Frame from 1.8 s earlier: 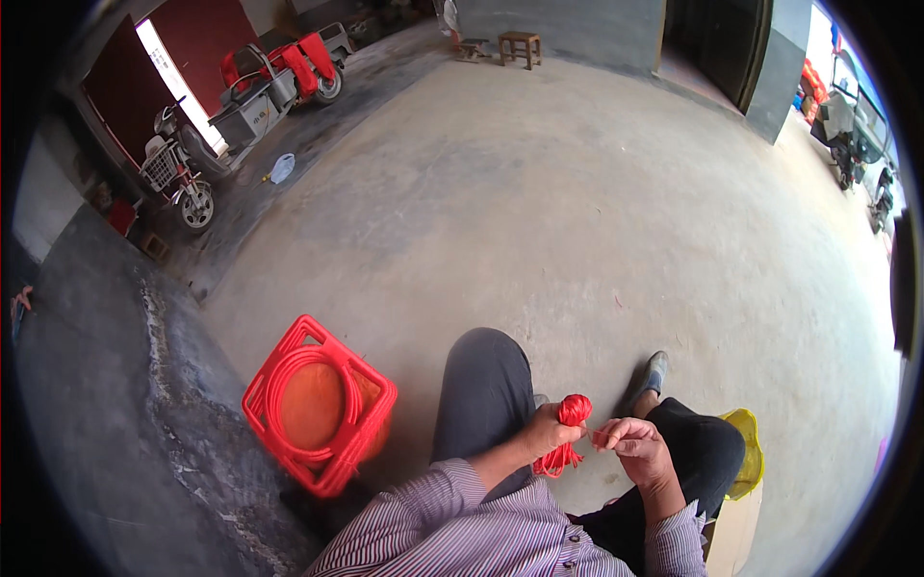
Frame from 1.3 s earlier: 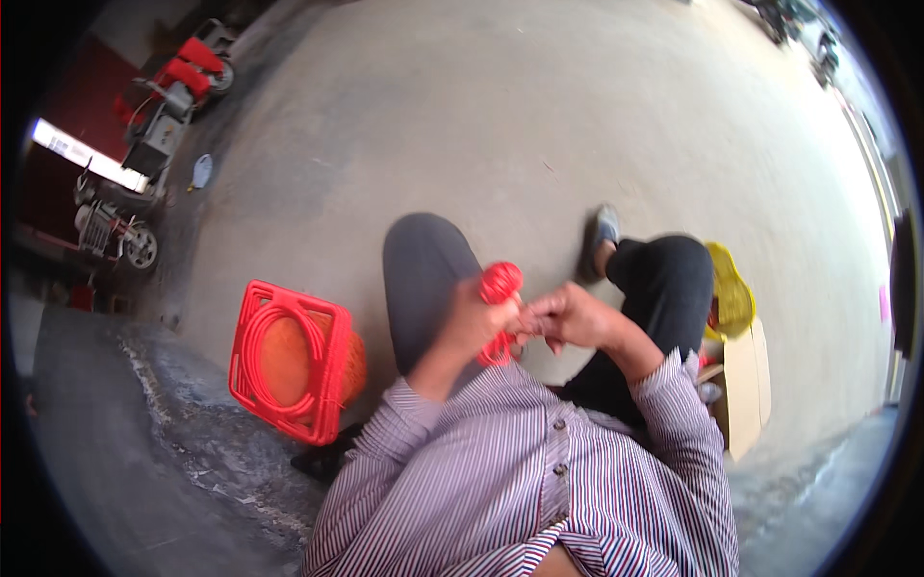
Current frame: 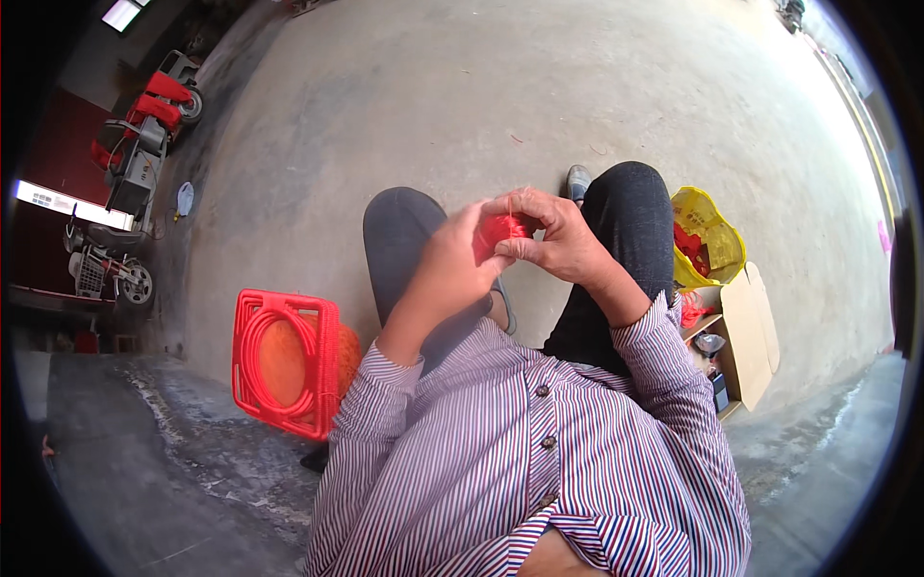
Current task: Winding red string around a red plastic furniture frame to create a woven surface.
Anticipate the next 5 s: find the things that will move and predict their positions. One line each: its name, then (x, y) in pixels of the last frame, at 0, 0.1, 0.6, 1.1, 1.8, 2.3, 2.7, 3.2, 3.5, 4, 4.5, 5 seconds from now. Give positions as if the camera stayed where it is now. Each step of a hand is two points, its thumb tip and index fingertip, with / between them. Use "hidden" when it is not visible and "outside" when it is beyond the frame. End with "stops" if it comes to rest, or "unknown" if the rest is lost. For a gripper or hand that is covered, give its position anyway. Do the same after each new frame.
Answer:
bundle of red string: (500, 235) (499, 239) (473, 286) (445, 278) (452, 268) (449, 277) (485, 270) (456, 275) (451, 274) (471, 278) (468, 256) (510, 258)
left hand: (501, 247)/(486, 209) (512, 257)/(494, 226) (486, 284)/(482, 263) (444, 247)/(444, 233) (456, 237)/(457, 229) (443, 253)/(453, 237) (495, 279)/(483, 268) (444, 240)/(455, 227) (434, 249)/(450, 235) (479, 264)/(471, 256) (456, 228)/(462, 224) (501, 274)/(499, 265)
right hand: (501, 251)/(491, 208) (501, 255)/(491, 211) (504, 284)/(500, 264) (485, 255)/(489, 265) (484, 259)/(490, 252) (480, 237)/(488, 244) (480, 250)/(490, 251) (474, 269)/(481, 265) (484, 236)/(493, 241) (486, 258)/(487, 243) (483, 265)/(474, 225) (506, 230)/(483, 223)

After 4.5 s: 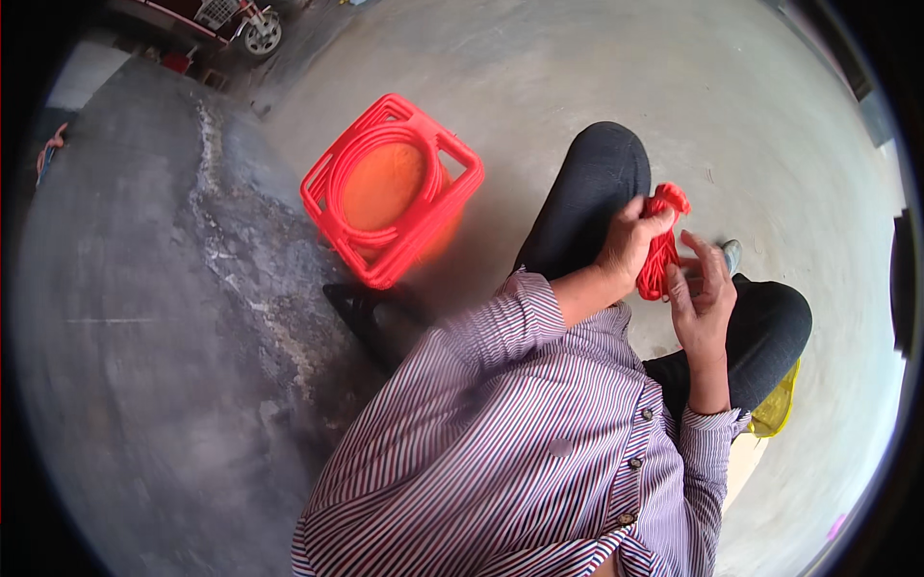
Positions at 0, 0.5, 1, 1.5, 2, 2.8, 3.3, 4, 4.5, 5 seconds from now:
bundle of red string: (660, 244) (696, 280) (727, 292) (725, 293) (724, 293) (722, 294) (710, 286) (709, 287) (732, 297) (726, 301)
black plastic square frame with ring: (378, 320) (378, 320) (378, 320) (400, 315) (408, 340) (592, 213) (732, 222) (724, 195) (753, 96) (730, 145)
left hand: (675, 215)/(675, 215) (681, 286)/(675, 274) (455, 334)/(450, 327) (413, 385)/(422, 376) (422, 341)/(431, 323) (528, 203)/(554, 201) (616, 340)/(654, 271) (601, 312)/(638, 271) (620, 145)/(633, 130) (579, 137)/(590, 120)
right hand: (675, 266)/(694, 229) (719, 261)/(696, 233) (761, 261)/(734, 244) (755, 257)/(729, 243) (753, 256)/(728, 244) (733, 268)/(722, 249) (717, 249)/(715, 251) (707, 261)/(715, 255) (744, 272)/(744, 264) (734, 273)/(732, 267)

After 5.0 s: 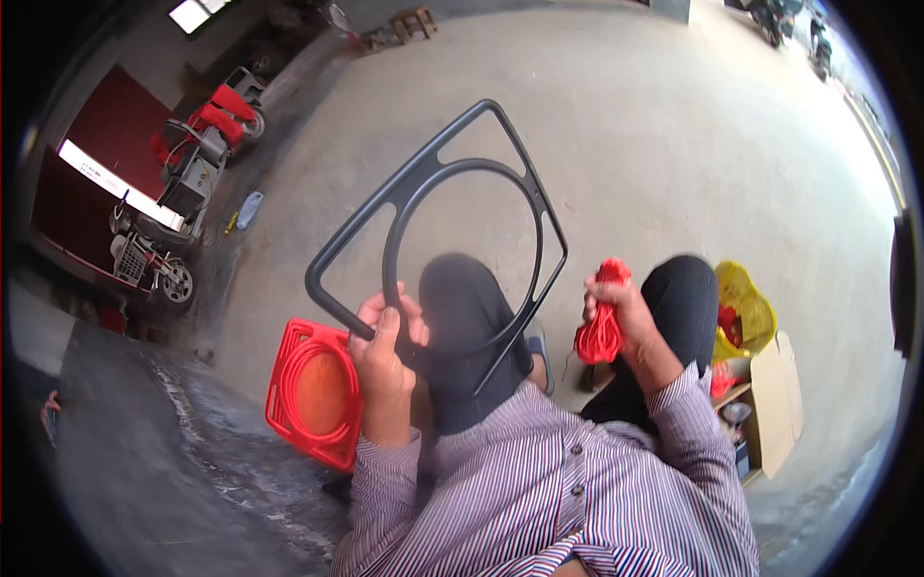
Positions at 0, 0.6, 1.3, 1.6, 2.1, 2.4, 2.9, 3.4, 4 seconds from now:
bundle of red string: (603, 313) (560, 306) (662, 251) (543, 328) (547, 319) (533, 335) (515, 358) (514, 368) (513, 331)
black plastic square frame with ring: (455, 252) (497, 290) (495, 287) (503, 285) (492, 287) (504, 285) (508, 283) (516, 284) (520, 284)
left hand: (390, 310)/(394, 288) (435, 325)/(451, 303) (454, 318)/(455, 302) (472, 323)/(471, 307) (467, 328)/(466, 312) (479, 331)/(477, 313) (472, 348)/(471, 309) (471, 334)/(470, 314) (483, 340)/(478, 322)
right hand: (592, 290)/(590, 285) (544, 278)/(541, 273) (672, 199)/(669, 197) (514, 316)/(517, 303) (521, 315)/(525, 301) (504, 336)/(504, 316) (484, 344)/(491, 332) (484, 359)/(488, 349) (470, 330)/(489, 318)

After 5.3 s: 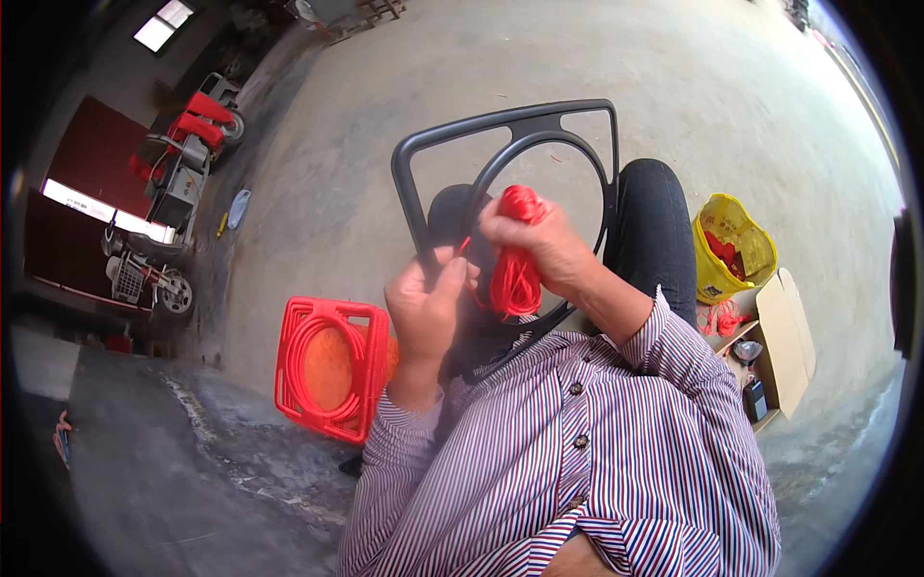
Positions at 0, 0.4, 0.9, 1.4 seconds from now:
left hand: (459, 262)/(462, 255) (461, 270)/(462, 265) (462, 275)/(462, 265) (498, 267)/(488, 227)
right hand: (487, 228)/(493, 229) (518, 258)/(496, 212) (537, 232)/(507, 225) (482, 230)/(486, 211)

